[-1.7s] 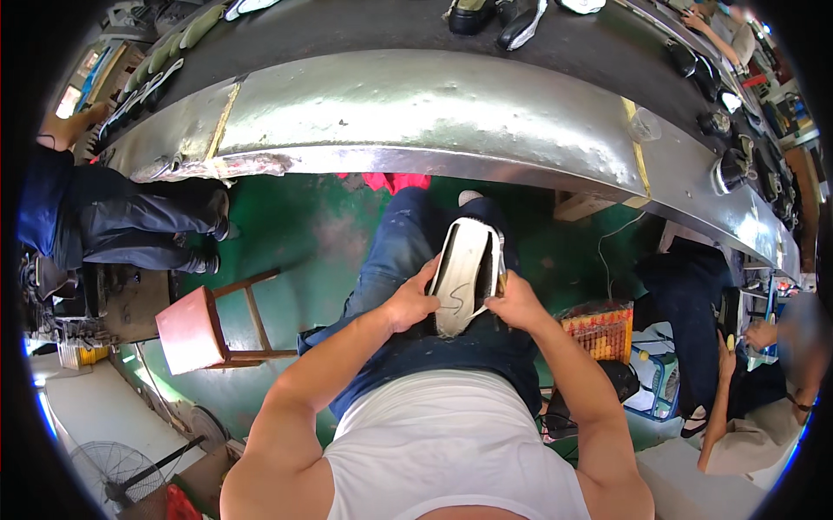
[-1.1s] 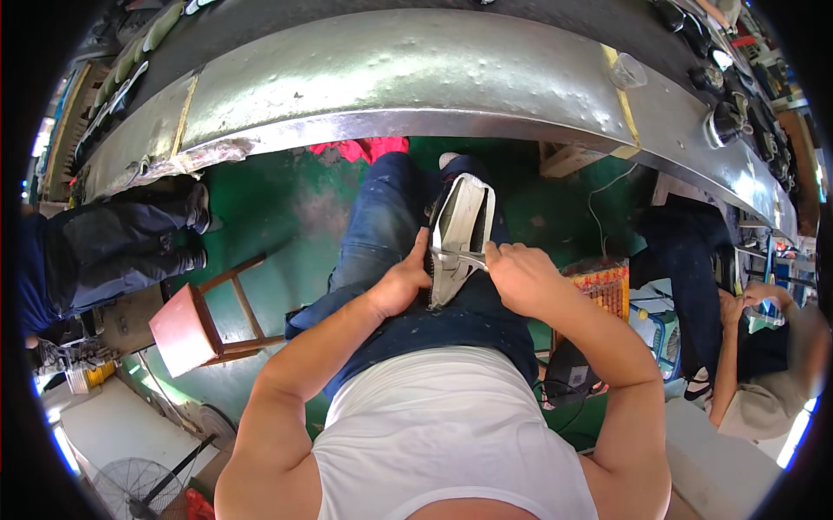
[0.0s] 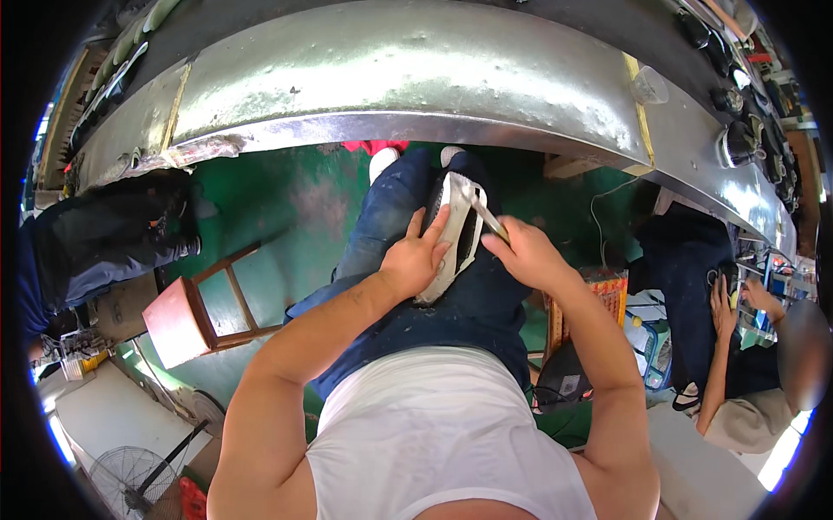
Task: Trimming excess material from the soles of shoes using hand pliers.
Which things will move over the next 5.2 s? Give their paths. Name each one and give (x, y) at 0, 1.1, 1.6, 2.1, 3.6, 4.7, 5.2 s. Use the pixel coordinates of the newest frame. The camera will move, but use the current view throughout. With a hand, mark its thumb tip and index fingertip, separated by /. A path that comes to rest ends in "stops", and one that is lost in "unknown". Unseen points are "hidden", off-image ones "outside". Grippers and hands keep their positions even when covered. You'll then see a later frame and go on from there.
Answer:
metal lasting pliers: (489, 218) (523, 253) (526, 256) (521, 255) (477, 257) (462, 265) (481, 276)
black shoe with white sole marked S: (452, 237) (477, 217) (482, 196) (446, 254) (451, 252) (456, 252) (439, 253)
left hand: (444, 245)/(443, 206) (436, 260)/(434, 206) (450, 225)/(452, 188) (491, 184)/(475, 183) (446, 254)/(452, 215) (442, 287)/(422, 238) (413, 284)/(435, 255)
right hand: (486, 244)/(494, 238) (523, 272)/(511, 271) (526, 265)/(510, 269) (510, 272)/(505, 271) (469, 271)/(471, 285) (472, 285)/(486, 289) (463, 297)/(463, 296)

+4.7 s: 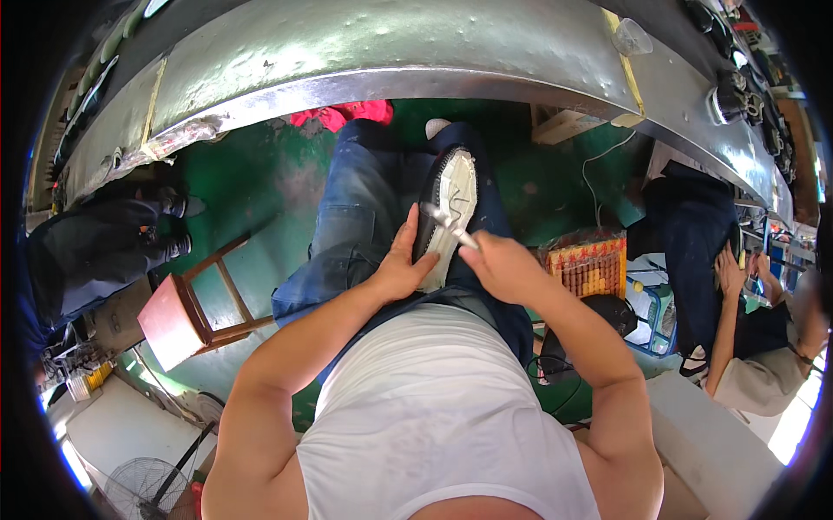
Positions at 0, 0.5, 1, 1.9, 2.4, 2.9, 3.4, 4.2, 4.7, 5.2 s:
metal lasting pliers: (452, 229) (473, 240) (467, 233) (552, 128) (564, 77) (557, 100) (553, 85) (537, 170) (506, 217) (468, 227)
black shoe with white sole marked S: (445, 218) (426, 220) (424, 211) (322, 55) outside stops
black shoe with white sole marked N: hidden hidden hidden hidden outside outside outside (401, 66) (422, 221) (421, 215)
left hand: (433, 256)/(409, 207) (400, 250)/(423, 221) (414, 248)/(405, 226) (255, 168)/(280, 107) outside outside outside (328, 93)/outside (432, 212)/(420, 160) (411, 197)/(397, 133)
right hand: (463, 248)/(479, 254) (455, 263)/(456, 263) (442, 259)/(449, 260) (551, 141)/(573, 123) (574, 87)/(591, 69) (577, 111)/(592, 85) (571, 100)/(590, 75) (523, 188)/(535, 190) (495, 255)/(494, 241) (480, 268)/(467, 259)

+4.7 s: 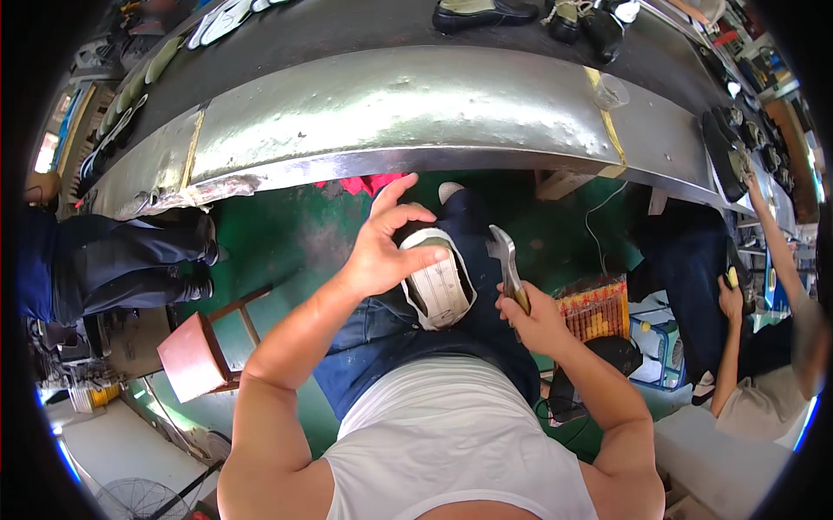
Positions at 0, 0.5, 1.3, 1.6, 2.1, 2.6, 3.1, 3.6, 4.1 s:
metal lasting pliers: (509, 270) (474, 280) (451, 253) (435, 225) (474, 269) (502, 268) (462, 296) (460, 303) (468, 268)
black shoe with white sole marked N: (435, 276) (434, 271) (422, 265) (422, 266) (432, 249) (451, 270) (459, 270) (452, 263) (455, 261)
left hand: (443, 268)/(432, 224) (426, 256)/(413, 201) (409, 233)/(404, 200) (408, 232)/(401, 195) (400, 242)/(407, 235) (432, 313)/(423, 265) (438, 307)/(422, 267) (414, 269)/(417, 260) (437, 279)/(431, 244)
right hand: (500, 305)/(499, 292) (485, 314)/(474, 308) (468, 276)/(477, 264) (444, 256)/(458, 243) (453, 259)/(451, 261) (495, 291)/(496, 289) (503, 312)/(498, 294) (486, 320)/(480, 299) (480, 285)/(485, 274)

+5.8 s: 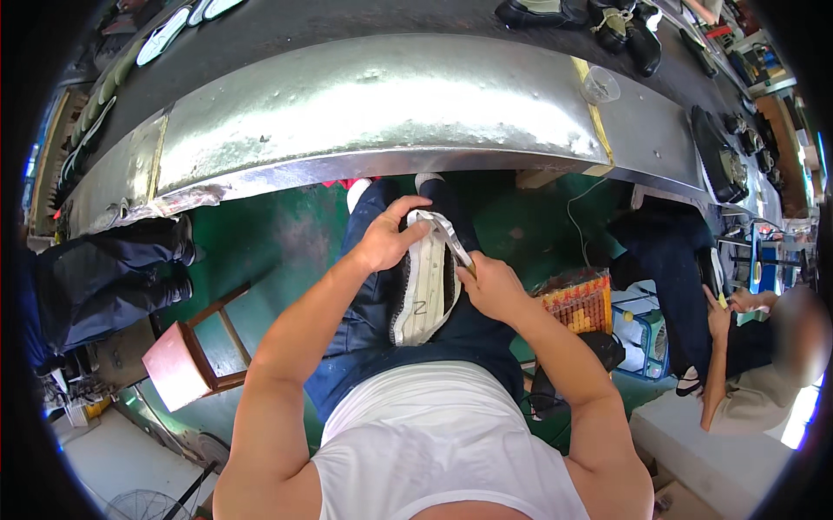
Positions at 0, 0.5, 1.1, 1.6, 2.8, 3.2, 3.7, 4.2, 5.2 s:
metal lasting pliers: (453, 243) (451, 219) (495, 267) (489, 281) (453, 271) (464, 284) (437, 234) (434, 268) (428, 322)
black shoe with white sole marked N: (426, 279) (426, 280) (433, 260) (426, 278) (429, 270) (423, 273) stops
left hand: (427, 223)/(429, 205) (435, 227)/(431, 207) (390, 302)/(388, 239) (432, 267)/(429, 251) (420, 272)/(402, 236) (413, 273)/(418, 238) (417, 275)/(399, 235) (421, 276)/(396, 234) (418, 270)/(405, 233)
right hand: (461, 272)/(470, 273) (458, 249)/(471, 251) (494, 272)/(483, 280) (486, 305)/(481, 293) (458, 296)/(463, 292) (465, 295)/(457, 310) (451, 251)/(463, 271) (445, 286)/(462, 285) (445, 333)/(449, 321)

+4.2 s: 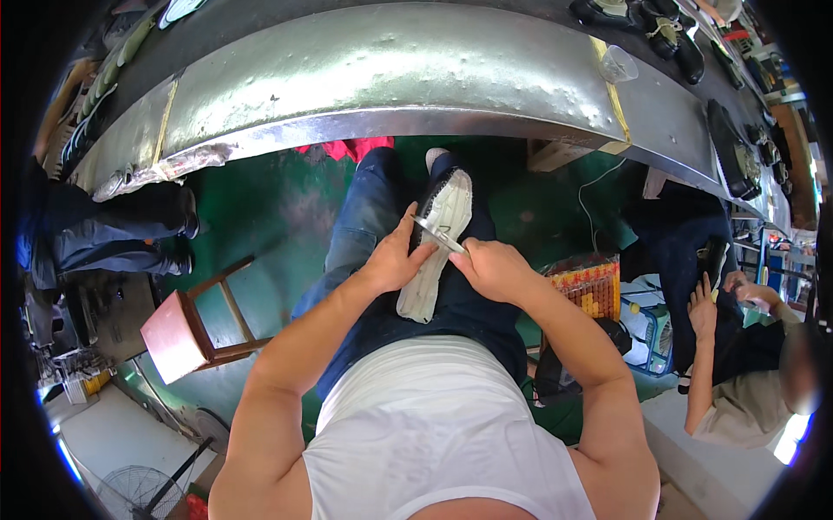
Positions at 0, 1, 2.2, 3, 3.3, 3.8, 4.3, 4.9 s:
metal lasting pliers: (442, 238) (434, 294) (452, 254) (603, 14) outside outside outside (604, 111)
black shoe with white sole marked N: (435, 244) (429, 242) (430, 247) outside outside outside outside outside
black shoe with white sole and squiggle mark: hidden hidden hidden outside outside outside outside (523, 65)
left hand: (428, 246)/(405, 203) (426, 240)/(414, 203) (419, 290)/(410, 241) outside outside (360, 50)/(365, 24) outside outside
right hand: (454, 256)/(471, 257) (451, 306)/(456, 295) (462, 272)/(473, 273) (590, 28)/(595, 40) outside outside outside (568, 156)/(591, 129)

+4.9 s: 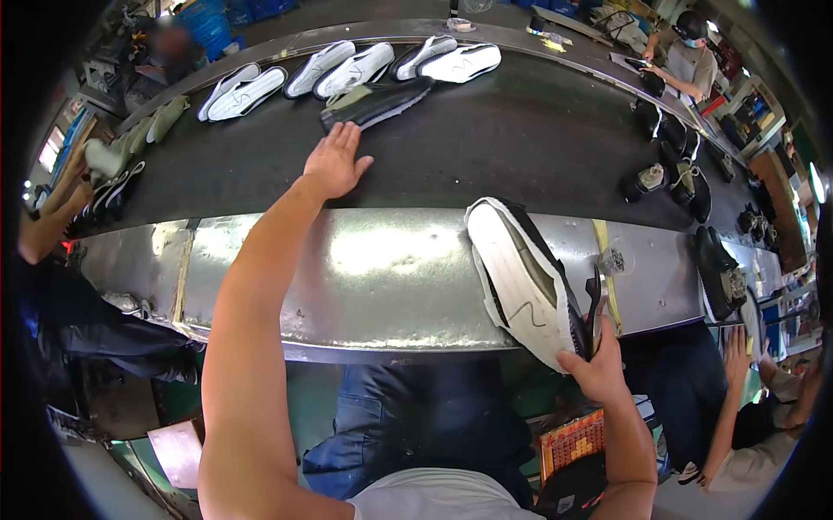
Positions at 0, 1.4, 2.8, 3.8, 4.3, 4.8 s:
metal lasting pliers: (595, 305) (467, 433) (463, 403) (472, 440) (444, 434) (454, 392)
black shoe with white sole marked N: (377, 104) (399, 156) (399, 156) hidden hidden hidden
black shoe with white sole and squiggle mark: (527, 283) (424, 436) (422, 413) (459, 413) (444, 401) (446, 408)
left hand: (364, 153)/(350, 122) (415, 406)/(408, 370) (384, 394)/(384, 377) (443, 447)/(430, 398) (406, 397)/(420, 391) (423, 409)/(416, 386)
right hand: (560, 355)/(583, 321) (463, 449)/(461, 445) (441, 410)/(442, 398) (490, 457)/(487, 440) (461, 449)/(466, 441) (486, 408)/(486, 397)

